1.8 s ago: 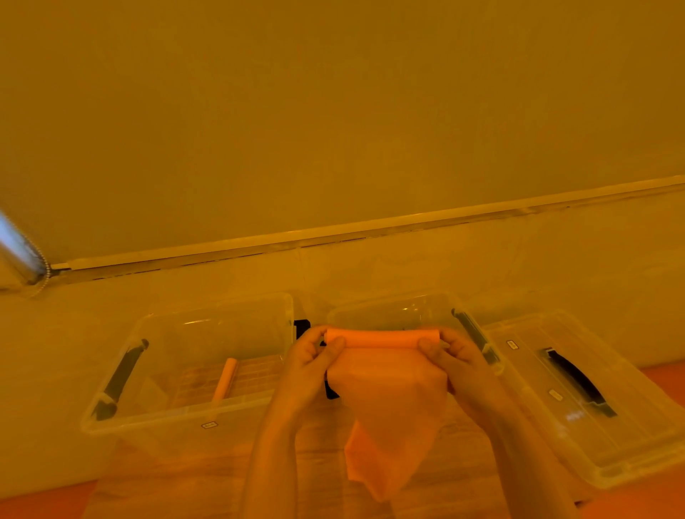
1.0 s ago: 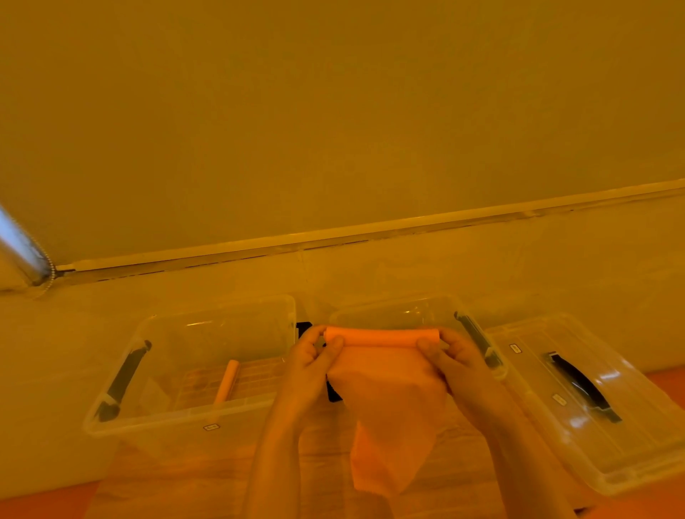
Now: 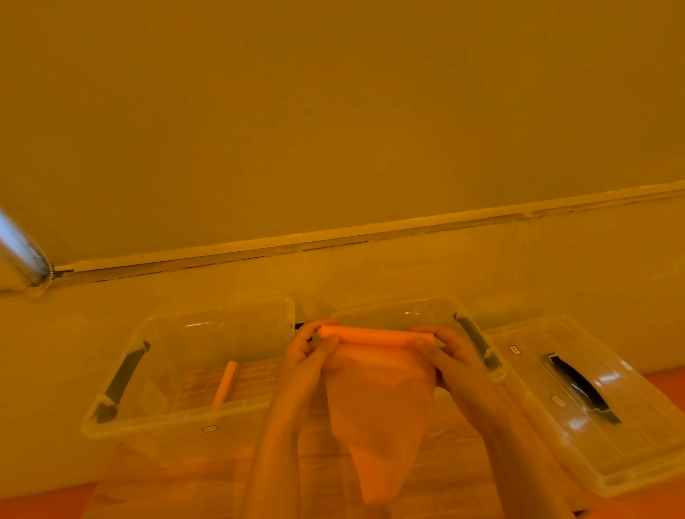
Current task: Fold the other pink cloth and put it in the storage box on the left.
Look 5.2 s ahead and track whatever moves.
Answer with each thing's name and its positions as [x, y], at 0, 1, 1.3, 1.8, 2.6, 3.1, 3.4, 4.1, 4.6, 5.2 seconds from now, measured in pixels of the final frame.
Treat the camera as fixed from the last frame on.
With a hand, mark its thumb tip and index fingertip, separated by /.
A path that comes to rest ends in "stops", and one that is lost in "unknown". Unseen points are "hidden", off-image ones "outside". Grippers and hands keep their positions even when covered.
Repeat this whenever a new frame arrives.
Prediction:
pink cloth: [379, 396] [375, 399] [375, 394] [372, 398] [379, 392] [379, 387] [374, 398] [376, 387] [374, 378] [377, 365]

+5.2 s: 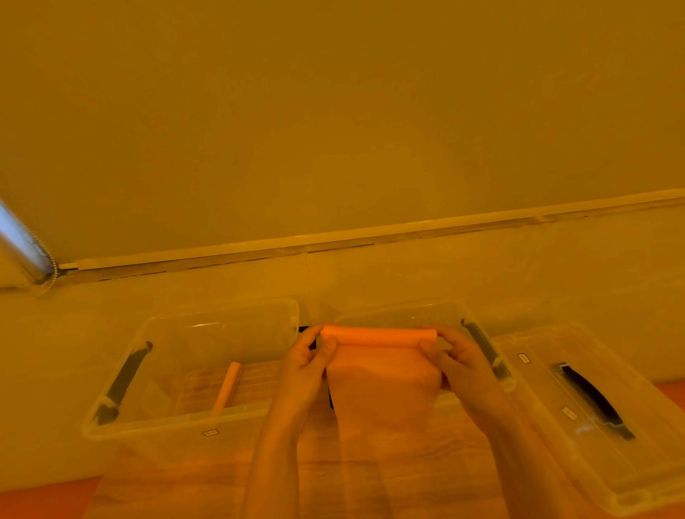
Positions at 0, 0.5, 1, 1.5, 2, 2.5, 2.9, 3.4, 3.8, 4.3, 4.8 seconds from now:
pink cloth: [382, 377] [376, 388] [386, 383] [379, 377] [371, 389] [376, 378] [373, 381] [374, 383] [374, 371] [377, 369] [372, 374]
right hand: [421, 340]/[413, 325] [416, 344]/[414, 327] [422, 343]/[418, 327] [418, 350]/[412, 336] [416, 343]/[411, 333] [414, 350]/[408, 334] [417, 343]/[414, 329] [417, 357]/[413, 335] [414, 347]/[409, 329] [417, 344]/[413, 327] [411, 348]/[413, 324]

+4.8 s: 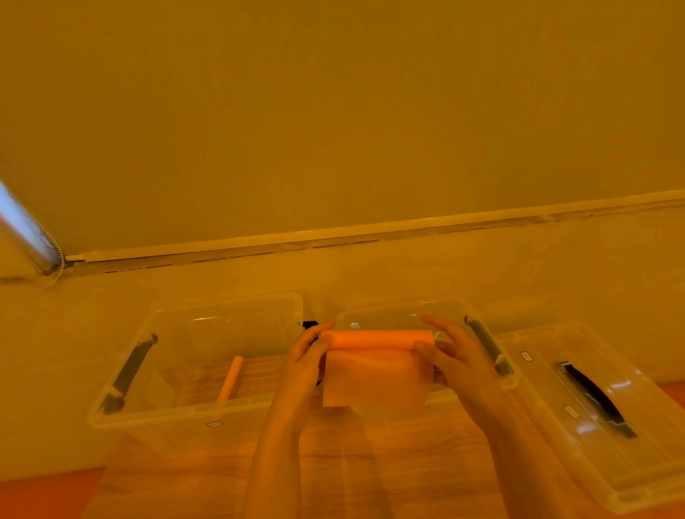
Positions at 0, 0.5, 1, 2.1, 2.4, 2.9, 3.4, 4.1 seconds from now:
pink cloth: [378, 367] [384, 371] [384, 359] [377, 347] [374, 351] [364, 347] [359, 342] [300, 330]
left hand: [331, 329]/[337, 320] [332, 338]/[346, 326] [333, 335]/[345, 326] [328, 326]/[341, 316] [323, 323]/[340, 322] [320, 326]/[333, 323] [320, 339]/[330, 335] [288, 357]/[285, 334]
right hand: [416, 343]/[418, 319] [418, 341]/[416, 324] [418, 348]/[418, 319] [413, 341]/[412, 318] [409, 338]/[407, 330] [403, 339]/[399, 332] [393, 335]/[393, 327] [315, 299]/[314, 289]

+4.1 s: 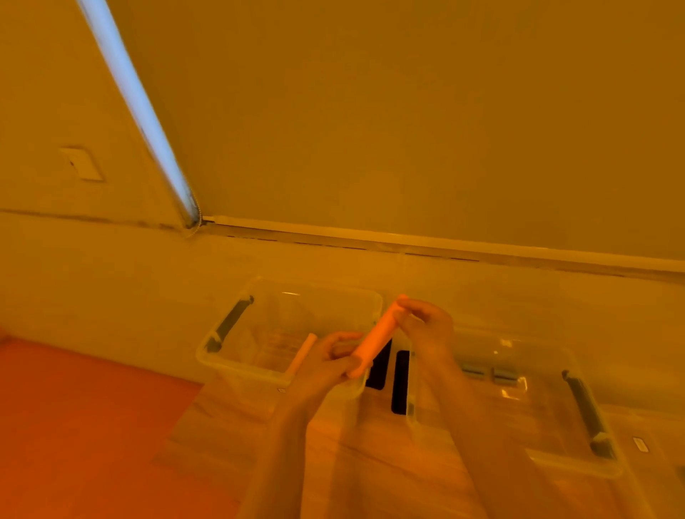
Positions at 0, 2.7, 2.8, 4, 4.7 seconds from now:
pink cloth: [376, 338] [311, 355] stops
right hand: [397, 311]/[398, 301] [319, 358]/[323, 348] [317, 358]/[323, 350] [312, 335]/[316, 328] [338, 322]/[346, 303]

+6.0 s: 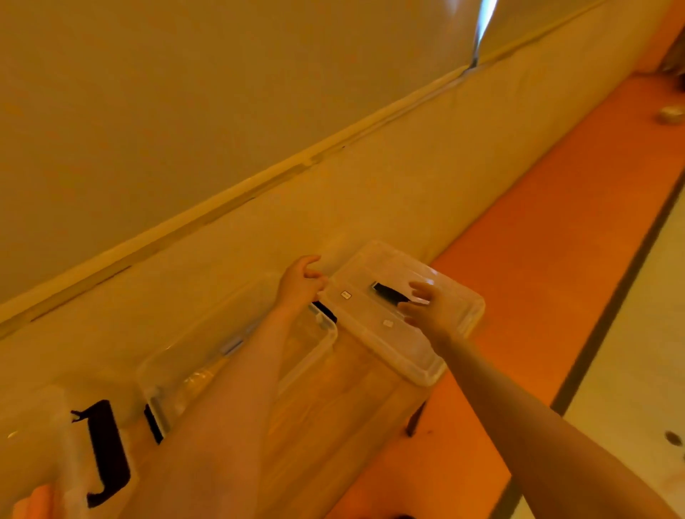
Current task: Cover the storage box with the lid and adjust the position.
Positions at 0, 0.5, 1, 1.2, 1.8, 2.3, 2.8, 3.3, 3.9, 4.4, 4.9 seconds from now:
large clear plastic lid with black handle: [396, 304] [396, 304] [398, 314] [398, 316] [400, 318] [407, 309] [433, 282] [375, 274] [218, 343] [46, 468] outside
left hand: [325, 278]/[318, 256] [359, 251]/[357, 232] [356, 270]/[351, 248] [352, 280]/[347, 255] [357, 294]/[350, 265] [349, 278]/[339, 253] [368, 250]/[350, 228] [312, 279]/[282, 264] [99, 432]/[35, 436] outside outside
right hand: [401, 305]/[411, 284] [435, 299]/[455, 286] [434, 314]/[463, 306] [430, 326]/[467, 317] [423, 329]/[460, 316] [426, 323]/[469, 308] [455, 304]/[523, 295] [422, 289]/[469, 270] [255, 365]/[308, 305] outside/[115, 426] outside/[14, 465]

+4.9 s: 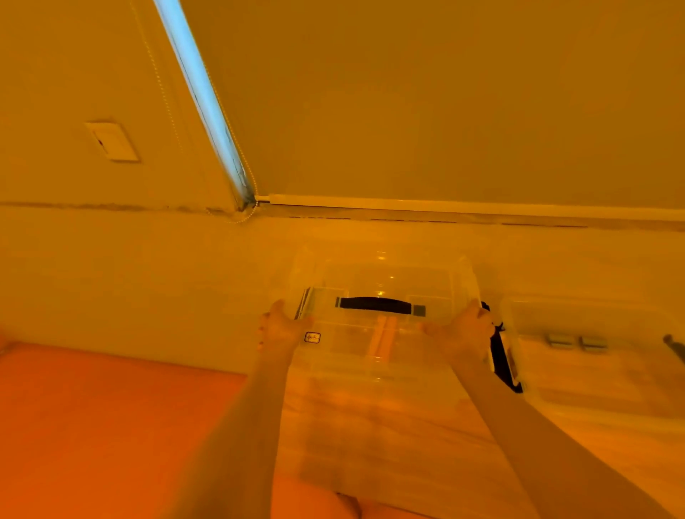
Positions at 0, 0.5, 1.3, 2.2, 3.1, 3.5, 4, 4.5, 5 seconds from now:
large clear plastic lid with black handle: [377, 311] [387, 310] [391, 310] [395, 314] [392, 311] stops
left hand: [314, 320]/[280, 300] [328, 317]/[300, 304] [332, 318]/[304, 305] [335, 318]/[308, 293] [426, 318]/[407, 288] [433, 324]/[411, 288] [430, 324]/[411, 290] [322, 297]/[303, 277] [331, 307]/[307, 287]
right hand: [418, 324]/[476, 304] [427, 321]/[479, 308] [432, 321]/[479, 304] [437, 322]/[484, 306] [461, 318]/[489, 290] [442, 327]/[468, 297] [440, 327]/[462, 299] [383, 323]/[395, 291] [379, 328]/[389, 293]

